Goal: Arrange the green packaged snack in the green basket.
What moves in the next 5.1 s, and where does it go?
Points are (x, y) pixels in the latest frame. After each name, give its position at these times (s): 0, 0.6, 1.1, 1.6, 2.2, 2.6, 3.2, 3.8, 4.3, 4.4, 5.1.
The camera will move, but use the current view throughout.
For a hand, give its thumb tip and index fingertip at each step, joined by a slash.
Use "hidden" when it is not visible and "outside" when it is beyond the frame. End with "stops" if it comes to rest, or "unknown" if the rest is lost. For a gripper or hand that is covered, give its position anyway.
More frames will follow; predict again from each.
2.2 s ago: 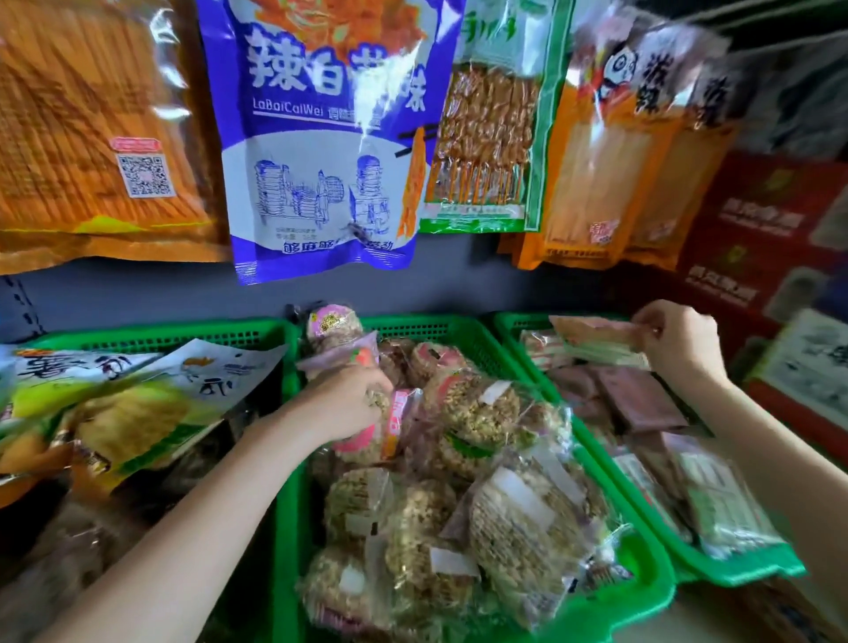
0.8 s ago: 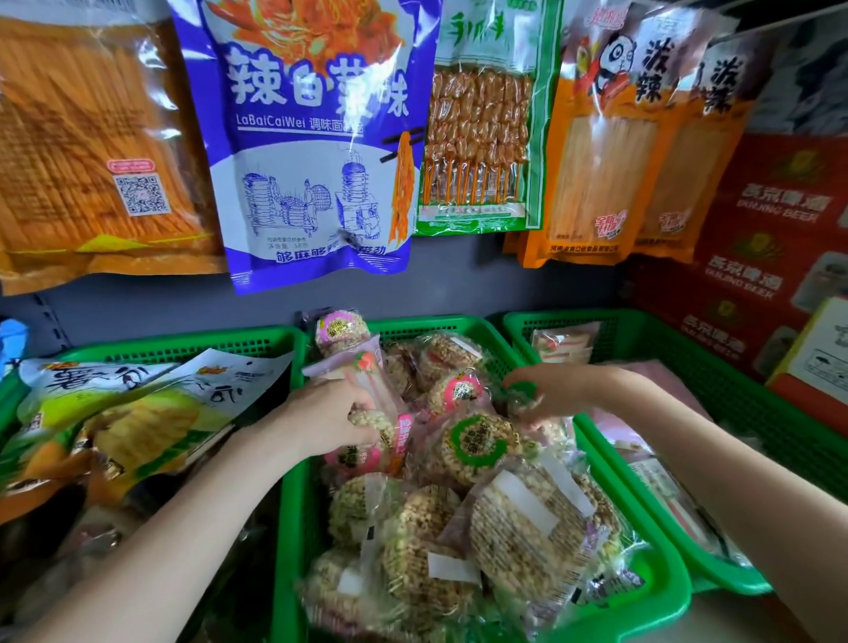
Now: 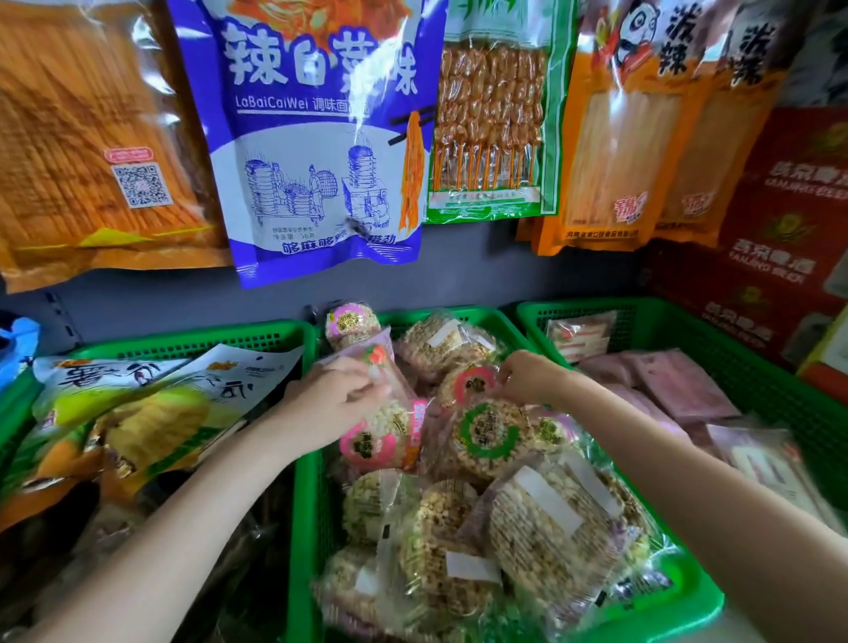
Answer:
pink-edged wafer roll packet: (371, 367) (421, 376) (609, 303) (650, 378) stops
round grain cake with green label: (489, 435) (489, 435) (489, 435) (489, 435) (489, 435) (493, 435) (491, 341) stops
small round grain cake with white sticker: (440, 343) (440, 343) (447, 349) (433, 350) (425, 360) stops
round rice cake with pink label: (379, 435) (379, 435) (379, 435) (375, 432) (346, 380) (347, 360) (370, 370) (370, 370) (370, 370) (370, 370) (368, 402)
left hand: (392, 392)/(391, 388) (409, 382)/(389, 371) (443, 361)/(442, 314) (368, 411)/(374, 385) (343, 371)/(309, 383) (339, 354)/(320, 359) (418, 439)/(425, 391) (419, 422)/(391, 417) (410, 412)/(414, 392) (405, 403)/(413, 384) (208, 491)/(210, 428)
right hand: (480, 394)/(505, 403) (650, 348)/(682, 320) (621, 335)/(638, 332) (448, 374)/(434, 348) (447, 424)/(432, 379) (494, 471)/(455, 409) (524, 327)/(518, 292) (525, 385)/(506, 388) (537, 390)/(518, 386) (526, 382)/(521, 378) (330, 399)/(320, 387)

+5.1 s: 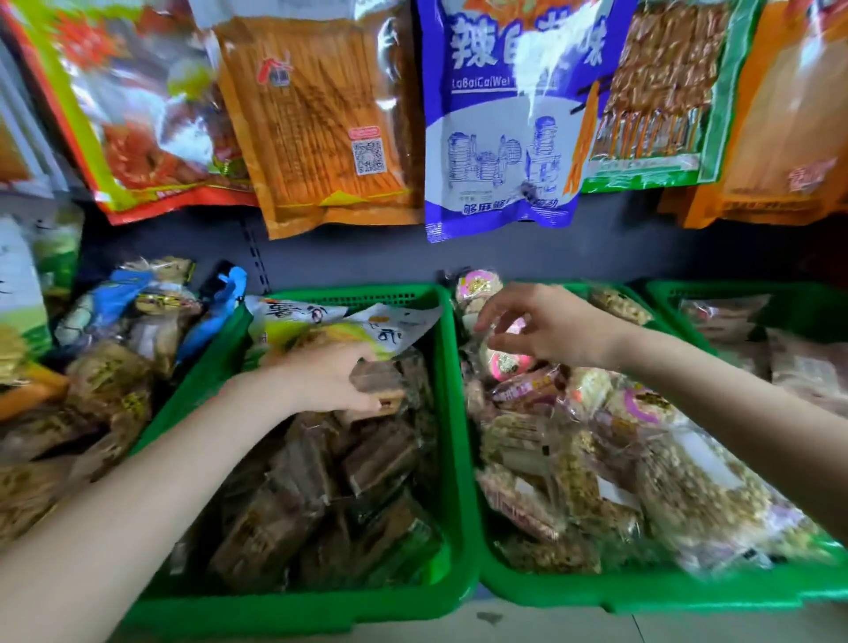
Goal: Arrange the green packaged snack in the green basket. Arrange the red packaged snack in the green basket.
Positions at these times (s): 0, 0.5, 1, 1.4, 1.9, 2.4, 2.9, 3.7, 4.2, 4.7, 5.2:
round rice cake with pink ring label: (613, 355) (613, 355) (613, 355) (613, 355) (613, 355) (613, 355) hidden hidden hidden (610, 359) (622, 371)
large round grain cake in clear wrapper: (700, 488) (700, 488) (700, 488) (663, 495) (697, 310) (771, 239) (581, 366) (655, 390) (609, 373) (550, 367) (544, 366)
large dark grain cake in clear wrapper: (776, 490) (776, 490) (776, 490) (776, 516) (722, 383) (733, 316) (615, 442) (626, 503) stops
round golden grain cake in clear wrapper: (594, 484) (580, 478) (615, 282) (621, 304) stops
round rice cake with pink label: hidden hidden (525, 447) (514, 409) (492, 381) hidden hidden hidden hidden hidden hidden
brown snack bar in clear wrapper: (378, 381) (353, 388) stops
left hand: (385, 404)/(380, 359) (525, 521)/(519, 452) (569, 420)/(526, 415) (544, 360)/(547, 327) (571, 430)/(604, 410) (538, 338)/(561, 318) (511, 322)/(520, 293) (586, 463)/(581, 455) (560, 361)/(563, 346) (550, 396)/(566, 354) (539, 394)/(566, 349)
right hand: (486, 342)/(476, 332) (608, 510)/(532, 434) (631, 310)/(630, 306) (723, 536)/(645, 491) (712, 360)/(688, 332) (744, 282)/(749, 253) (602, 402)/(586, 393) (656, 365)/(654, 352) (630, 343)/(615, 332) (636, 374)/(609, 365) (652, 435)/(611, 402)

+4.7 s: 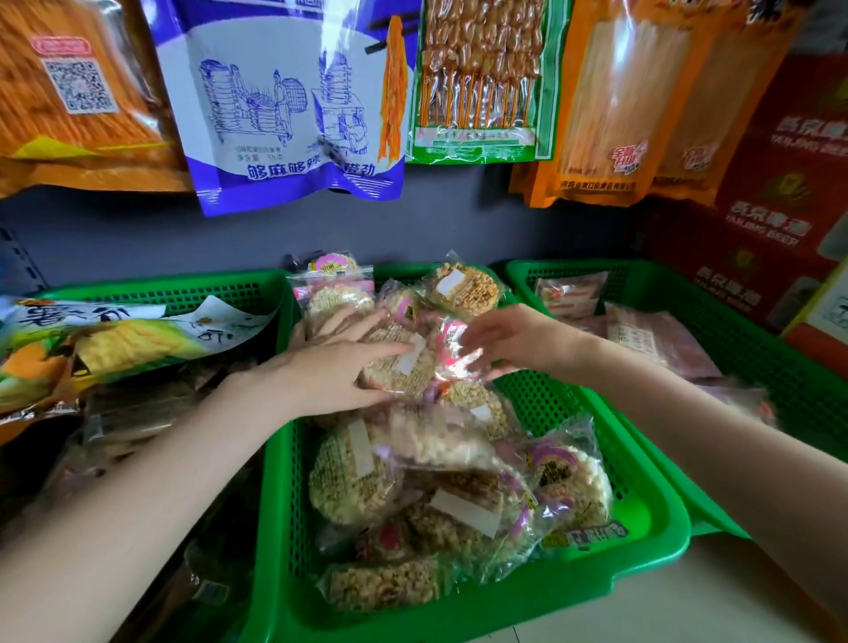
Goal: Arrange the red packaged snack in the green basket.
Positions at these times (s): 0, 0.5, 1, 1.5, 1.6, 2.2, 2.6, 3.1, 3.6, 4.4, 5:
large round grain cake in clear wrapper: (398, 361) (392, 360) (392, 361) (389, 358) (388, 354) (385, 325) (384, 334) (400, 330) hidden hidden hidden
flat pink snack packet: hidden hidden hidden (606, 294) (641, 327) (654, 390) stops
clear packet of orange crackers: hidden hidden hidden hidden hidden hidden hidden (475, 274) (57, 285) outside outside
left hand: (397, 393)/(416, 344) (387, 392)/(415, 339) (388, 394)/(416, 341) (385, 389)/(412, 335) (377, 381)/(407, 326) (344, 336)/(385, 293) (360, 376)/(391, 317) (365, 337)/(385, 323) outside outside/(18, 328) (329, 401)/(335, 312)
right hand: (484, 360)/(460, 352) (506, 419)/(472, 388) (512, 443)/(495, 409) (648, 278)/(655, 260) (681, 300)/(700, 266) (369, 413)/(346, 402) (437, 453)/(396, 386) (470, 252)/(480, 227) (143, 321)/(128, 273) (188, 325)/(167, 318) (380, 392)/(376, 371)

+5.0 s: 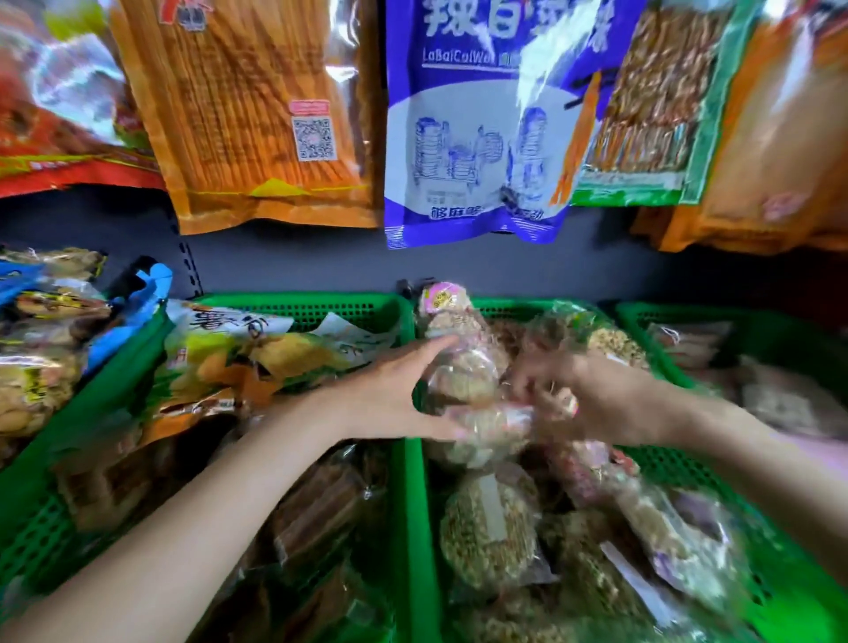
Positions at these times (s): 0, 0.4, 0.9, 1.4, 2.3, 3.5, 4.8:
round rice cake with pink ring label: (598, 409) (598, 409) (598, 409) (557, 362) (594, 380) (582, 370) (582, 370)
left hand: (467, 432)/(470, 343) (455, 461)/(484, 429) (472, 404)/(492, 392) (474, 352)/(474, 344) (482, 359)/(482, 358) (467, 350)/(481, 351) (480, 394)/(481, 397)
right hand: (522, 431)/(517, 409) (553, 341)/(544, 295) (586, 435)/(551, 401) (521, 353)/(520, 315) (543, 369)/(552, 373) (537, 344)/(517, 306) (577, 312)/(581, 307)

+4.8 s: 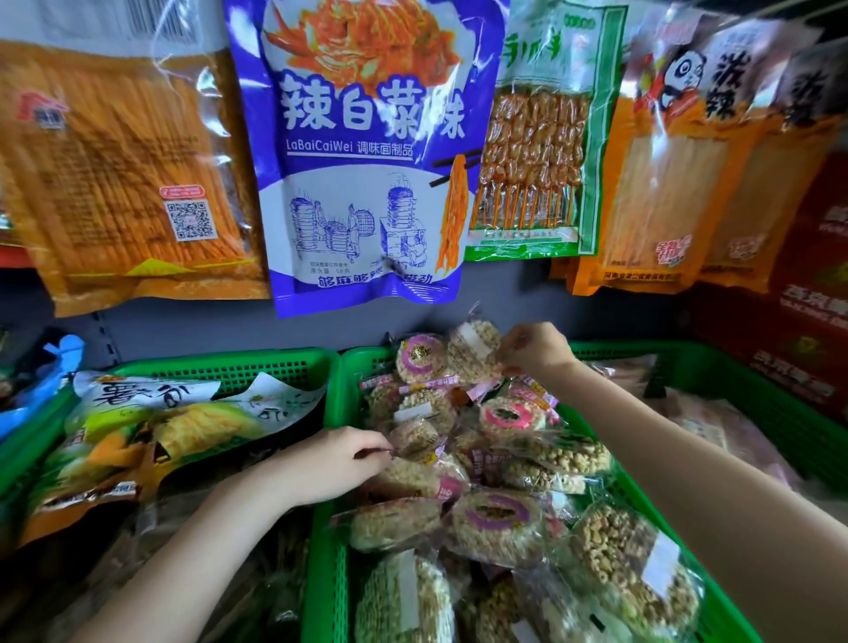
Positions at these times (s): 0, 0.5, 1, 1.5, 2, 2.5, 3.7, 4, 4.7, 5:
round golden grain cake in clear wrapper: (633, 567) (640, 571) (591, 528) (591, 528) (584, 538) hidden hidden hidden hidden hidden
green and white chip bag: (212, 427) (212, 427) (212, 427) (212, 427) (212, 427) (228, 414) (136, 427) (165, 433) outside outside
green and white chip bag: (106, 444) (106, 444) (106, 444) (106, 444) (106, 444) (106, 444) (104, 449) (97, 426) stops
left hand: (396, 456)/(402, 457) (419, 479)/(421, 413) (384, 406)/(386, 359) (397, 452)/(426, 416) (427, 555)/(451, 458) (290, 466)/(303, 400) (8, 526)/(38, 439) outside outside outside
right hand: (500, 359)/(502, 355) (581, 579)/(502, 464) (490, 463)/(497, 440) (486, 379)/(495, 361) (595, 616)/(527, 505) (370, 450)/(351, 400) (205, 386)/(197, 370) (272, 426)/(196, 407) outside outside

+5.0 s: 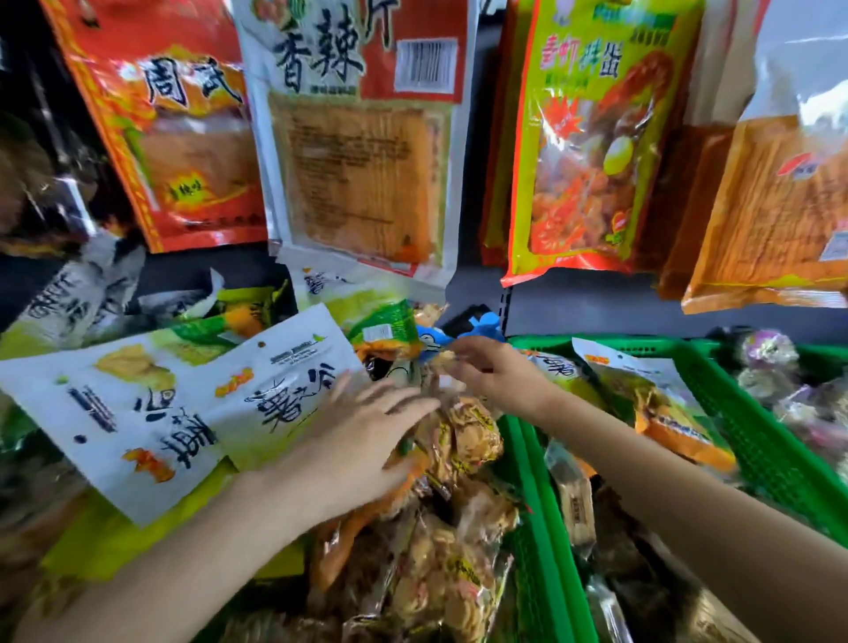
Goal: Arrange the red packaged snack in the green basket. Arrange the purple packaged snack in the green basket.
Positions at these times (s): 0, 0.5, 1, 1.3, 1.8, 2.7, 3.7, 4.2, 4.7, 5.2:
green and white chip bag: (285, 395) (309, 467) (397, 395) (320, 426) stops
green and white chip bag: (126, 411) (169, 410) (281, 365) (234, 383) (244, 390) stops
clear packet of orange crackers: hidden hidden hidden outside (57, 600) (274, 531) (384, 635) outside stops
clear packet of orange crackers: hidden hidden hidden outside outside (14, 570) (399, 580) (263, 581) stops
left hand: (422, 447)/(447, 382) (174, 429)/(95, 360) (281, 405)/(248, 340) (141, 425)/(187, 391) (10, 599)/(127, 482) (123, 546)/(141, 480) (346, 601)/(404, 537) (149, 557)/(201, 511) outside/(98, 533) (24, 514)/(31, 522)
right hand: (443, 362)/(443, 348) (284, 433)/(297, 331) (379, 353)/(389, 327) (59, 597)/(98, 507) outside/(97, 514) (384, 474)/(368, 437) (431, 640)/(465, 485) (259, 504)/(282, 473) (99, 616)/(117, 531) (80, 572)/(91, 525)

